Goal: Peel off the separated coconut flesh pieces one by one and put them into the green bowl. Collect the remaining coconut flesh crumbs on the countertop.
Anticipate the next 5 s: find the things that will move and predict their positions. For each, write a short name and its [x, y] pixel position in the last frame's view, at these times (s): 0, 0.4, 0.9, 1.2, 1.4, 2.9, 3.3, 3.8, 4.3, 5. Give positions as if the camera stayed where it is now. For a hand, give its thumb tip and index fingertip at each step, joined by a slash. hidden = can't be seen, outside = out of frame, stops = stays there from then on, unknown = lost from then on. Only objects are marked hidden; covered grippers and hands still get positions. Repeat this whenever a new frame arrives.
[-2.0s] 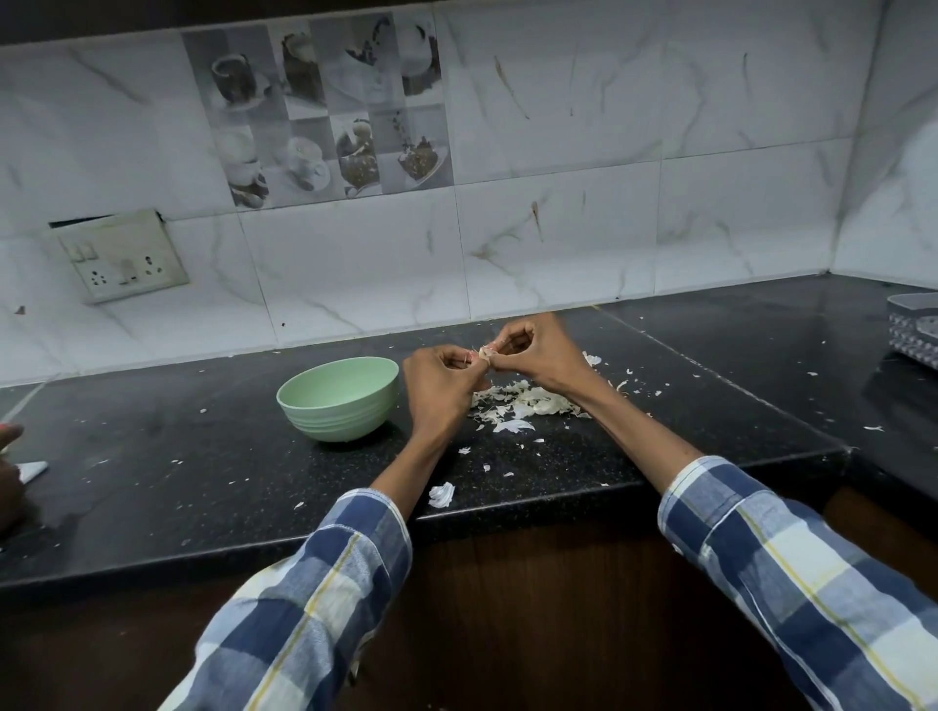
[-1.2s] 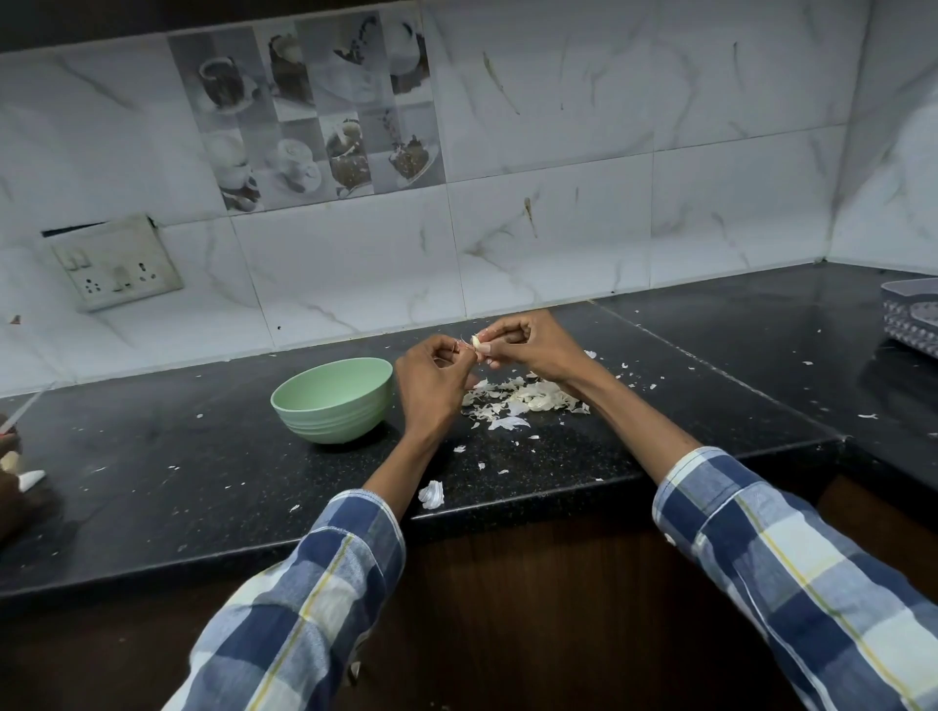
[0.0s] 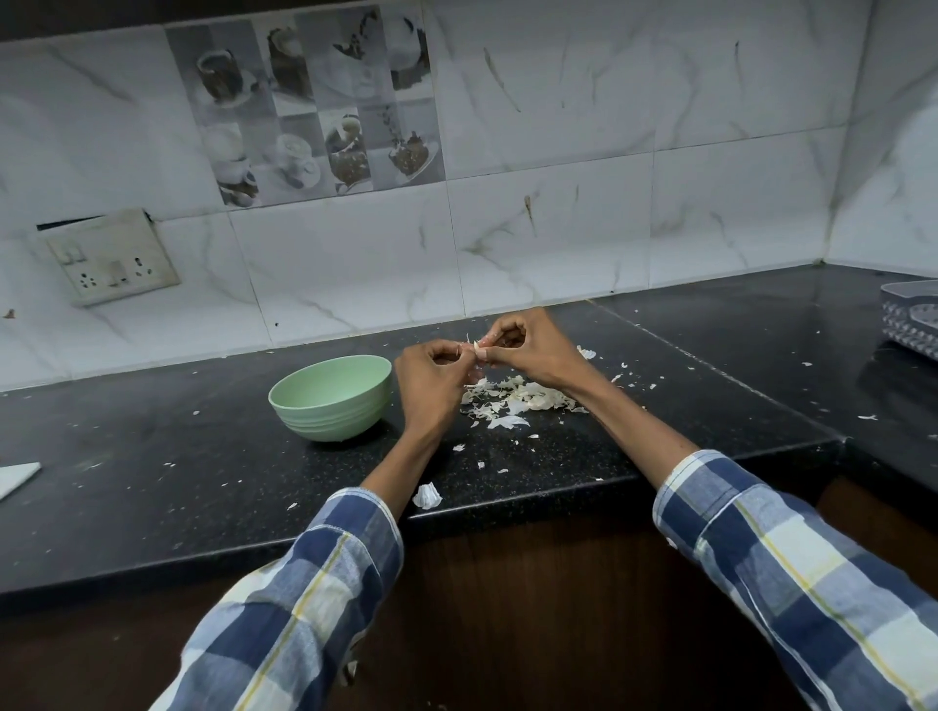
small pale garlic clove: [478, 350] [474, 350] [476, 349] [478, 344] [486, 335] [437, 330] hidden hidden hidden hidden
left hand: [473, 347]/[476, 354] [471, 356]/[471, 362] [467, 349]/[468, 358] [456, 345]/[462, 352] [454, 341]/[465, 362] [429, 372]/[450, 392] [415, 385]/[434, 414] [481, 397]/[430, 400] [457, 349]/[417, 373] [502, 336]/[516, 359]
right hand: [478, 357]/[484, 352] [475, 360]/[473, 343] [477, 354]/[478, 341] [480, 350]/[482, 336] [484, 338]/[490, 329] [439, 336]/[444, 323] [404, 346]/[390, 344] [585, 354]/[615, 350] [568, 327]/[586, 342] [531, 334]/[522, 363]

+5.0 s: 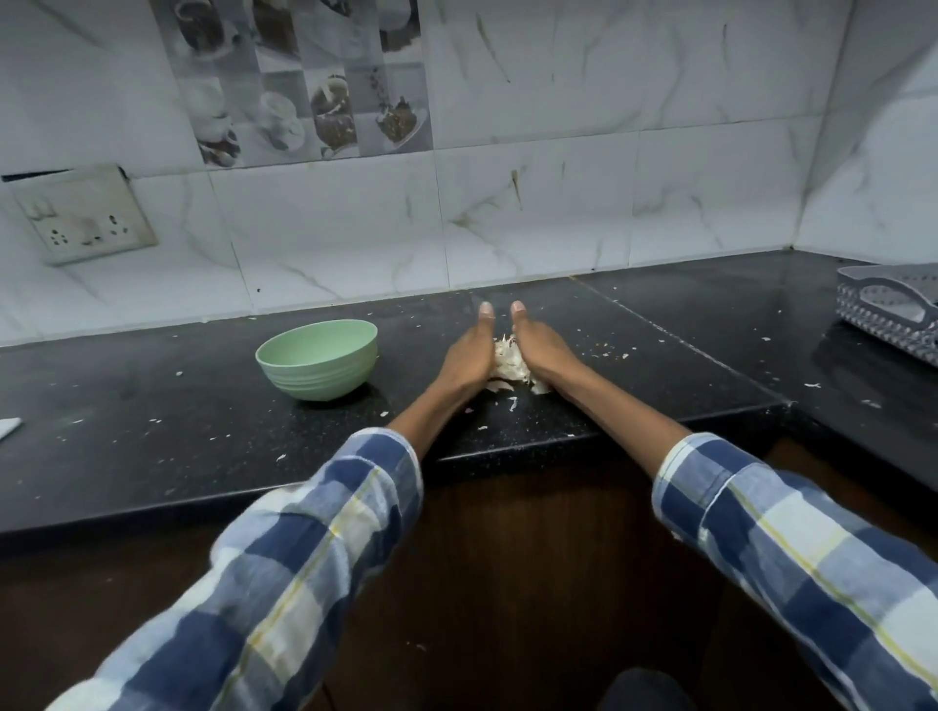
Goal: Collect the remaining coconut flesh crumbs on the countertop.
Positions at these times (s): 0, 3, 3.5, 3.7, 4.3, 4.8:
pile of papery peels: [507, 361] hidden outside hidden hidden hidden

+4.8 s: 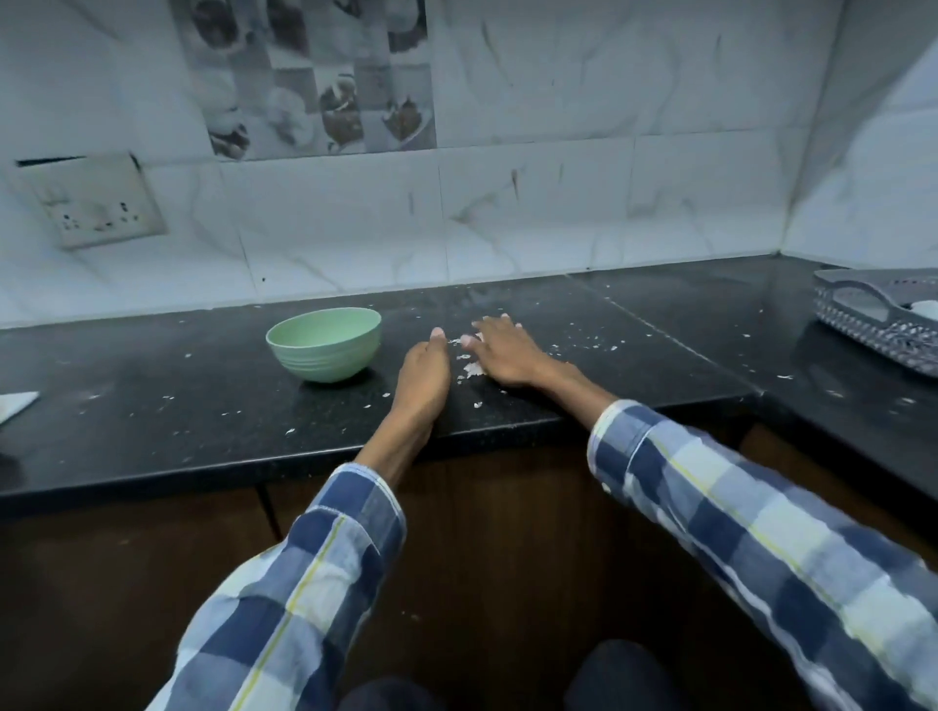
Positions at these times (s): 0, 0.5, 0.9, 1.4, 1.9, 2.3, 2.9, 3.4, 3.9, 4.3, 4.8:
small bunch of white peel scraps: [472, 367] [464, 361] [457, 376] [446, 386] [423, 400] [397, 447] hidden hidden [376, 488] [341, 552] [296, 699]
left hand: [437, 330]/[458, 355] [403, 323]/[424, 336] [409, 385]/[497, 442] [376, 392]/[480, 460] [343, 384]/[474, 465] [339, 390]/[457, 420] unknown
right hand: [468, 338]/[480, 345] [467, 347]/[458, 346] [481, 329]/[483, 331] [437, 323]/[416, 370] [399, 341]/[385, 393] [381, 362]/[352, 413] [386, 382]/[370, 401] [424, 343]/[413, 360] [351, 405]/[336, 418] [354, 474]/[326, 500] [439, 668]/[430, 663]

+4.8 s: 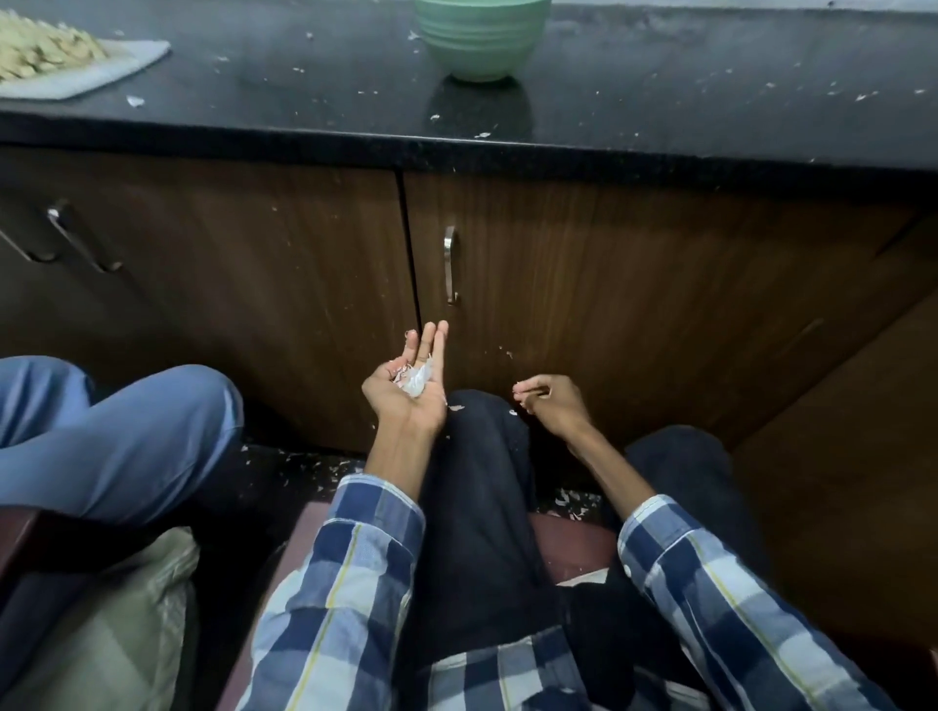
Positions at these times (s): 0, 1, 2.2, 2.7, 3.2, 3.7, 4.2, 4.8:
small bunch of white peel scraps: [413, 378] [390, 377] [327, 426] hidden hidden hidden hidden hidden
left hand: [415, 362]/[423, 331] [391, 355]/[407, 324] [314, 405]/[338, 372] [255, 489]/[261, 461] [215, 532]/[249, 512] [218, 215]/[220, 232] outside [492, 9]/outside
right hand: [524, 399]/[516, 394] [450, 399]/[444, 397] [347, 397]/[341, 386] [296, 487]/[279, 489] [266, 495]/[278, 532] [249, 259]/[249, 265] outside [797, 16]/[836, 19]

